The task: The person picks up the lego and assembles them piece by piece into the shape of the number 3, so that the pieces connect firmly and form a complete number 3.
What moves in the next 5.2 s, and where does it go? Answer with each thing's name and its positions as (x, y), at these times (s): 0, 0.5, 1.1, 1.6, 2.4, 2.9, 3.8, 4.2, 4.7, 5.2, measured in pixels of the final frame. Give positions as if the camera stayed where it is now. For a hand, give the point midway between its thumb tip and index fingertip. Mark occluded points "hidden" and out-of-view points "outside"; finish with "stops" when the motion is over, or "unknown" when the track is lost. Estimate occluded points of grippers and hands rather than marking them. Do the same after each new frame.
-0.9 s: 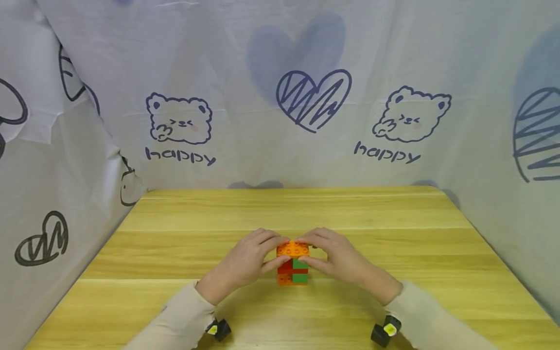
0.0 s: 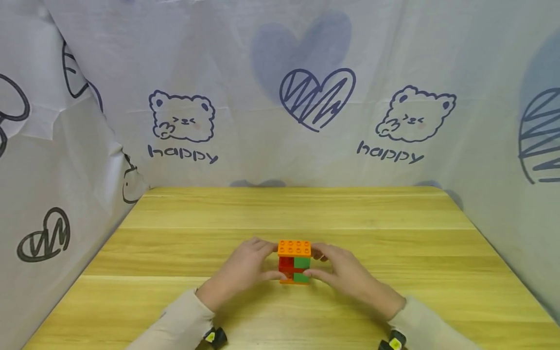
orange, red and green lego assembly: (296, 263) (295, 264) (296, 265) (296, 263) (298, 254) (298, 249) (299, 251) stops
left hand: (282, 259) (281, 263) (283, 263) (284, 261) (288, 249) stops
right hand: (301, 256) (302, 259) (301, 258) (301, 254) (305, 239) (305, 236) (303, 239) (303, 240) stops

